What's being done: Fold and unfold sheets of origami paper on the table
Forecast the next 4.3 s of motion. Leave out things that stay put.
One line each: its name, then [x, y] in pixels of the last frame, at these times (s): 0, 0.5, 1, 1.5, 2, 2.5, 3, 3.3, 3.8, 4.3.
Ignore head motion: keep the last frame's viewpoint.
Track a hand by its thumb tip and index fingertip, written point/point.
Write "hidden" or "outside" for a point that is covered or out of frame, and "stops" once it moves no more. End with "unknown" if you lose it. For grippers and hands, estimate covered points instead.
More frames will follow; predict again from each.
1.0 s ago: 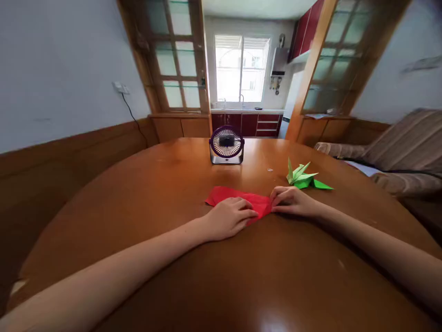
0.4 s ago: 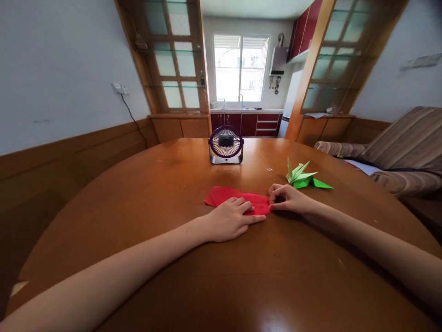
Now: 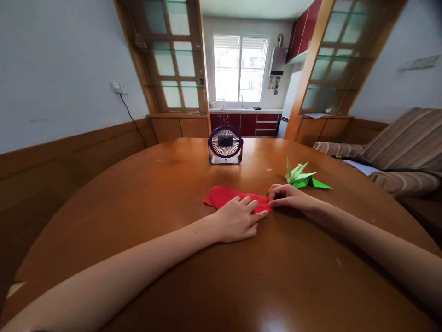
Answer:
left hand: [258, 225]/[267, 213] [261, 216]/[260, 210] [264, 214]/[261, 212] [269, 214]/[261, 211] [263, 219]/[263, 210] [235, 199]/[241, 193] [221, 198]/[222, 183] [222, 194]/[223, 182] [223, 195]/[217, 192] [214, 192]/[214, 191]
right hand: [269, 205]/[272, 206] [266, 212]/[272, 208] [268, 212]/[274, 211] [274, 210]/[278, 209] [275, 204]/[281, 203] [265, 215]/[256, 217] [264, 214]/[258, 218] [268, 217]/[257, 218] [267, 213]/[257, 214] [250, 205]/[243, 198]

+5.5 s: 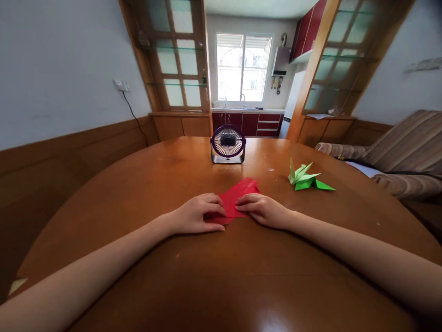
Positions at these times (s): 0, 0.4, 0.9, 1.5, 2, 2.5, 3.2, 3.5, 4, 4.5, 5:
left hand: [224, 230]/[227, 220] [225, 220]/[227, 222] [227, 212]/[225, 213] [224, 211]/[223, 211] [227, 217]/[222, 211] [219, 219]/[218, 211] [226, 215]/[228, 216] [224, 213]/[227, 214] [213, 202]/[214, 205] [213, 196]/[214, 187] [214, 197]/[214, 177]
right hand: [248, 211]/[234, 212] [248, 212]/[236, 213] [242, 217]/[236, 217] [243, 220]/[231, 219] [242, 220]/[227, 218] [248, 221]/[235, 222] [261, 192]/[253, 192] [262, 193]/[254, 192] [260, 201]/[253, 201] [260, 196]/[256, 182] [261, 197]/[264, 193]

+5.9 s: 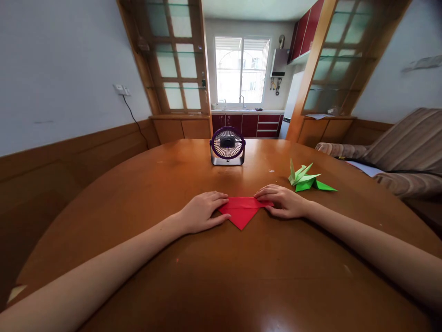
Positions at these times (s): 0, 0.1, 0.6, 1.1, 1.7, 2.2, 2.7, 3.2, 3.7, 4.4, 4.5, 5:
red origami paper: [240, 209] [242, 209] [241, 210] [240, 209] [241, 210] [240, 207] [232, 198] [237, 204] [235, 203] [232, 203] stops
left hand: [230, 217]/[231, 204] [240, 221]/[240, 201] [251, 225]/[246, 198] [229, 224]/[226, 197] [221, 217]/[226, 207] [220, 210]/[221, 211] [214, 193]/[215, 190] [227, 207]/[237, 201] [248, 218]/[255, 216] [248, 214]/[255, 216] [249, 214]/[254, 216] [249, 213]/[251, 212]
right hand: [267, 209]/[256, 205] [264, 210]/[255, 206] [258, 212]/[247, 205] [265, 205]/[258, 206] [269, 205]/[264, 206] [267, 209]/[261, 205] [260, 205]/[256, 198] [258, 209]/[253, 196] [260, 202]/[261, 206] [260, 205]/[267, 217] [260, 206]/[264, 218] [266, 213]/[265, 220]

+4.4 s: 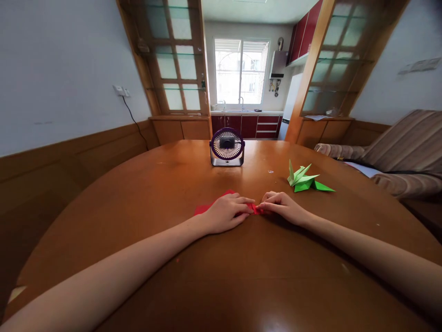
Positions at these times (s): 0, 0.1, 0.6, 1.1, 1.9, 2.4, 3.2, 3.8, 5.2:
red origami paper: [231, 204] [231, 204] [231, 205] [230, 205] [237, 211] [223, 225] [223, 211] [224, 205] [220, 200]
left hand: [248, 214]/[254, 216] [248, 214]/[254, 216] [248, 214]/[250, 212] [251, 220]/[260, 217] [242, 205]/[245, 205] [238, 213]/[231, 204] [220, 190]/[219, 191] [216, 199]/[213, 200] [246, 219]/[240, 217]
right hand: [260, 205]/[266, 218] [259, 207]/[263, 218] [265, 214]/[265, 221] [267, 216]/[270, 223] [265, 219]/[259, 220] [262, 218]/[256, 218] [245, 209]/[236, 204] [245, 229]/[235, 224] [251, 213]/[249, 215]

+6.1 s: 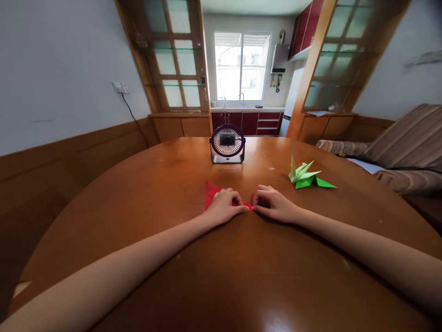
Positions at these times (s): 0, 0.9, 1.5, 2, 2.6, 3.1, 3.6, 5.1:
red origami paper: [218, 198] [220, 198] [222, 200] [222, 202] [223, 203] [225, 203] [231, 207] [230, 216]
left hand: [249, 206]/[240, 207] [245, 210]/[242, 204] [241, 211]/[238, 203] [205, 188]/[206, 185] [214, 191]/[213, 184] [216, 195]/[217, 189] [229, 206]/[231, 192] [229, 203]/[234, 202]
right hand: [253, 208]/[256, 208] [260, 216]/[248, 217] [260, 215]/[256, 217] [260, 216]/[250, 217] [257, 216]/[249, 217] [256, 216]/[248, 216] [257, 218]/[249, 220] [246, 205]/[236, 204]

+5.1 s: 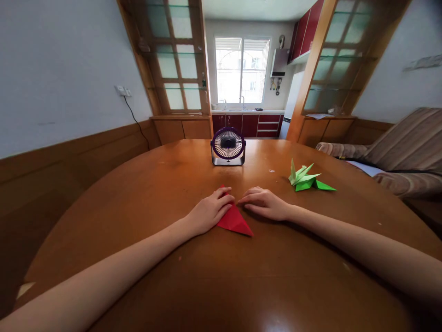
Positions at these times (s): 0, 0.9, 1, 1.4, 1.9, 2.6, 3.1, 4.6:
red origami paper: [231, 218] [228, 213] [230, 212] [235, 196] [231, 191] [224, 190] [224, 198] [224, 195]
left hand: [230, 205]/[235, 204] [226, 199]/[230, 199] [224, 199]/[230, 199] [223, 199]/[228, 195] [222, 194]/[222, 186] [227, 191]/[227, 187] [225, 191]/[213, 182] [225, 192]/[222, 192]
right hand: [246, 207]/[237, 206] [241, 216]/[233, 214] [243, 213]/[234, 212] [248, 202]/[239, 199] [249, 205]/[233, 197] [251, 201]/[239, 186] [240, 208]/[235, 190] [244, 201]/[239, 189]

